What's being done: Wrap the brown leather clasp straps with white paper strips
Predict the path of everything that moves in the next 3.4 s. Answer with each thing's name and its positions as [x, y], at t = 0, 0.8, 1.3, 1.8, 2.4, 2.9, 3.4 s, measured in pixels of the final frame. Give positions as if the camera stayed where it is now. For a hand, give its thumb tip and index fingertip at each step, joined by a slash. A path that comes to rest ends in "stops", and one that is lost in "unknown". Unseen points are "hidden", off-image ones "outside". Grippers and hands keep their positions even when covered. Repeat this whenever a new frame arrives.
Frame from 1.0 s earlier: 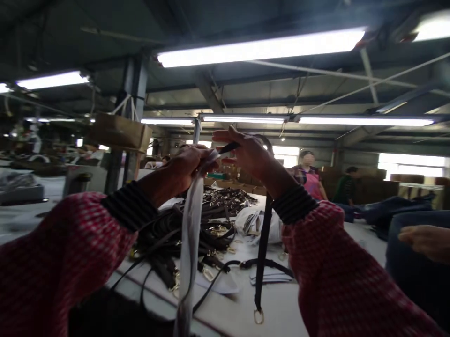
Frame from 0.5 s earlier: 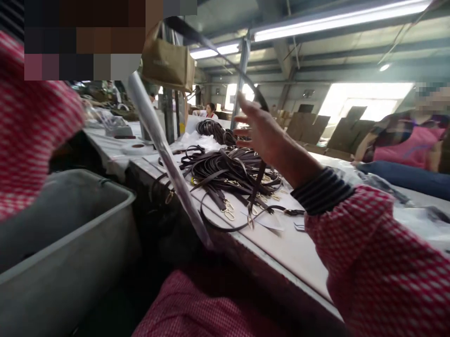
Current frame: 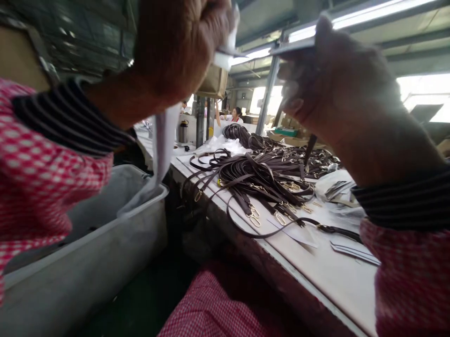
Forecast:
brown leather clasp strap: [274, 51] [239, 155] [249, 153] [267, 95] [256, 98] [286, 156] [373, 225]
white paper strip sleeve: [163, 150] [188, 223] [189, 211] [226, 178] [229, 176] [284, 152] outside
left hand: [210, 11]/[232, 62] [237, 137]/[232, 150] [219, 159]/[210, 171] [265, 85]/[260, 103] [277, 95]/[259, 96] unknown
right hand: [320, 19]/[288, 52] [245, 120]/[235, 125] [289, 103]/[291, 118] outside/[259, 52] [263, 104]/[246, 113] [309, 171]/[327, 195] outside

